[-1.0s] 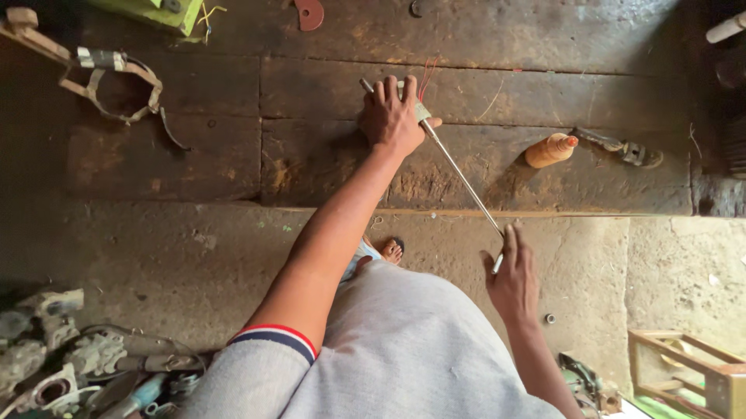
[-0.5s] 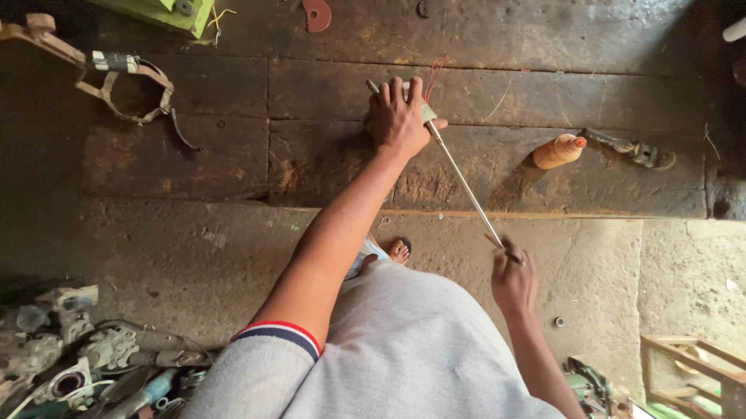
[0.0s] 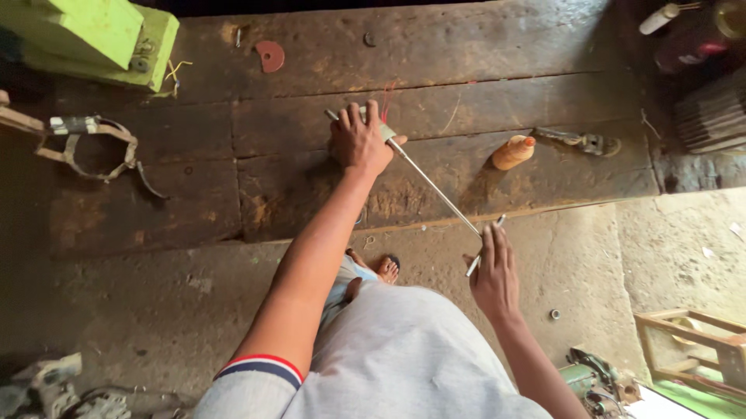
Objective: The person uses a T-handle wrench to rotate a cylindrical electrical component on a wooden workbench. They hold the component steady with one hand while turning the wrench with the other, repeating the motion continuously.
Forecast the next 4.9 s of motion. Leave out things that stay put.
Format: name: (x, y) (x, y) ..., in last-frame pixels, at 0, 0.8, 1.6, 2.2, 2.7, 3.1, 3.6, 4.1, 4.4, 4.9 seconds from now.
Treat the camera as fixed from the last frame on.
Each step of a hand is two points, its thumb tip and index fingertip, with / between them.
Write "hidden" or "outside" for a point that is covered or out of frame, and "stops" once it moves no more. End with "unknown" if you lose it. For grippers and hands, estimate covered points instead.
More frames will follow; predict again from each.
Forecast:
right hand: (486, 248)/(491, 240) (498, 238)/(485, 243) (491, 235)/(470, 250) (472, 244)/(468, 238) (485, 234)/(479, 231) (493, 229)/(486, 227) (491, 232)/(478, 243) (497, 244)/(497, 237) (491, 232)/(476, 248) (509, 224)/(490, 236)

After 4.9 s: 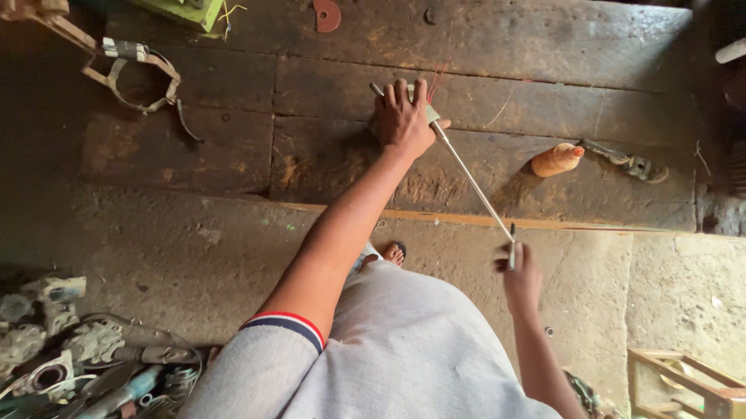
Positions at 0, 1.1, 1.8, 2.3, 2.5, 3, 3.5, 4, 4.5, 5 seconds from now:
metal T-handle wrench: (477, 189) (478, 180) (471, 188) (476, 202) (470, 205) (475, 198) (478, 197) (472, 203) (476, 196) (480, 198)
left hand: (448, 122)/(422, 77) (448, 122)/(422, 79) (452, 120)/(424, 76) (448, 137)/(424, 96) (446, 139)/(422, 98) (453, 133)/(426, 87) stops
right hand: (526, 237)/(503, 246) (504, 249)/(526, 232) (508, 240)/(502, 233) (510, 262)/(524, 239) (504, 258)/(502, 255) (520, 248)/(512, 246) (520, 254)/(522, 247) (516, 254)/(509, 252) (516, 251)/(520, 246) (520, 252)/(537, 233)

